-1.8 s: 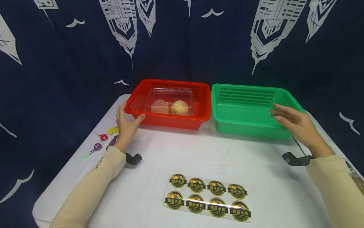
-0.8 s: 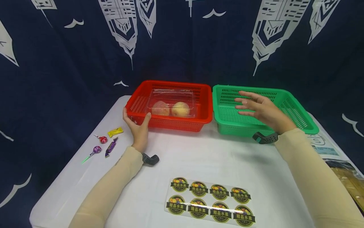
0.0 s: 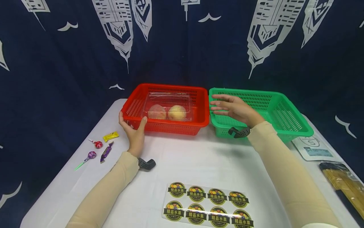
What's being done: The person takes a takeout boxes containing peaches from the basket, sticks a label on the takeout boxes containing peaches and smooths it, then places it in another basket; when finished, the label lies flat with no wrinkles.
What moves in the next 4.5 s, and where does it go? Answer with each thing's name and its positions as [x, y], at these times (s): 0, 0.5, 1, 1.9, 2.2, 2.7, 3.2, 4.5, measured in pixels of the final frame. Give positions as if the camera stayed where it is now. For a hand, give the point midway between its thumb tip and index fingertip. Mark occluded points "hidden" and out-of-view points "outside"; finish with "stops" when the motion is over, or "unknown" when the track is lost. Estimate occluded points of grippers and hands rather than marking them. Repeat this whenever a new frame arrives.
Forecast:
right hand: [218, 100] [209, 95] [201, 92] [197, 90] [194, 94] [190, 102] [187, 108] [189, 96]

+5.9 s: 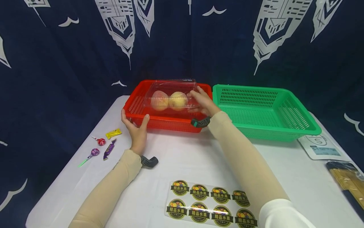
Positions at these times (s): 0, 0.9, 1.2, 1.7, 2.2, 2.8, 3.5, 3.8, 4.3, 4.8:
clear plastic box of two peaches: [170, 96] [179, 89] [185, 90] [194, 92] [201, 96] [208, 104] [212, 115] [214, 122] [217, 133] [216, 147]
right hand: [197, 90] [209, 84] [216, 85] [226, 87] [234, 91] [242, 98] [249, 111] [253, 118] [259, 128] [257, 141]

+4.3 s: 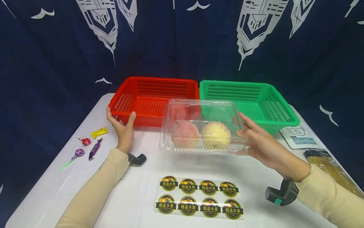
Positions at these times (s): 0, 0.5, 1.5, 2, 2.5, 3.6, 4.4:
clear plastic box of two peaches: [203, 127] [202, 141] [198, 148] stops
left hand: [124, 109] [124, 109] [124, 109] [124, 109] [124, 109] [151, 104] [165, 158]
right hand: [243, 122] [241, 135] [232, 146] [236, 143] [235, 141] [227, 135] [203, 163]

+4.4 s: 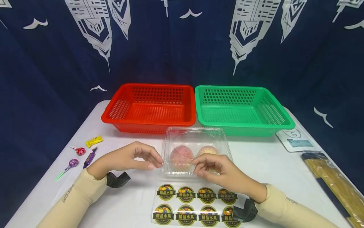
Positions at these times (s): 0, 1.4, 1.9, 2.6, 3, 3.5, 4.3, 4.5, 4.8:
round black and gold fruit label: [166, 193] [166, 193] [167, 193] [169, 197] [166, 195] [169, 198] [168, 201] [169, 200] [170, 198]
left hand: [161, 165] [164, 188] [167, 189] [173, 192] [171, 191] [163, 189] [161, 180] [161, 159] [165, 139]
right hand: [199, 169] [174, 193] [172, 190] [174, 194] [177, 196] [179, 198] [178, 200] [178, 198] [180, 196]

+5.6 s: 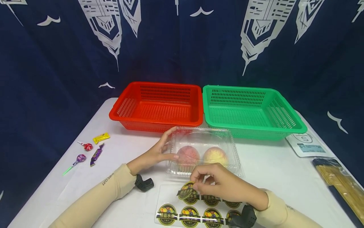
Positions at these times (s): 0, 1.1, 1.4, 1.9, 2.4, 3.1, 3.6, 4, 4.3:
round black and gold fruit label: [189, 193] [202, 151] [202, 147] [203, 144] stops
right hand: [197, 187] [211, 147] [210, 144] [210, 142] [211, 140] [210, 142] [209, 141] [211, 140] [215, 134]

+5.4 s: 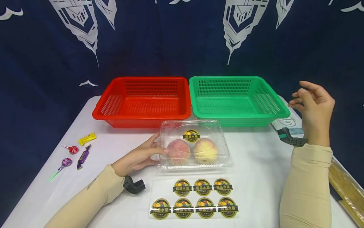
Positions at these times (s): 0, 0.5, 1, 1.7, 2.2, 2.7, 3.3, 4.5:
clear plastic box of two peaches: [193, 146] [193, 146] [194, 147] [197, 149] [200, 146] [202, 141] [201, 123] [216, 103]
round black and gold fruit label: [191, 136] [191, 136] [193, 138] [197, 140] [198, 137] [200, 130] [198, 111] [213, 90]
left hand: [168, 141] [169, 141] [169, 140] [171, 141] [171, 140] [170, 134] [169, 117] [187, 95]
right hand: [303, 86] [305, 100] [283, 105] stops

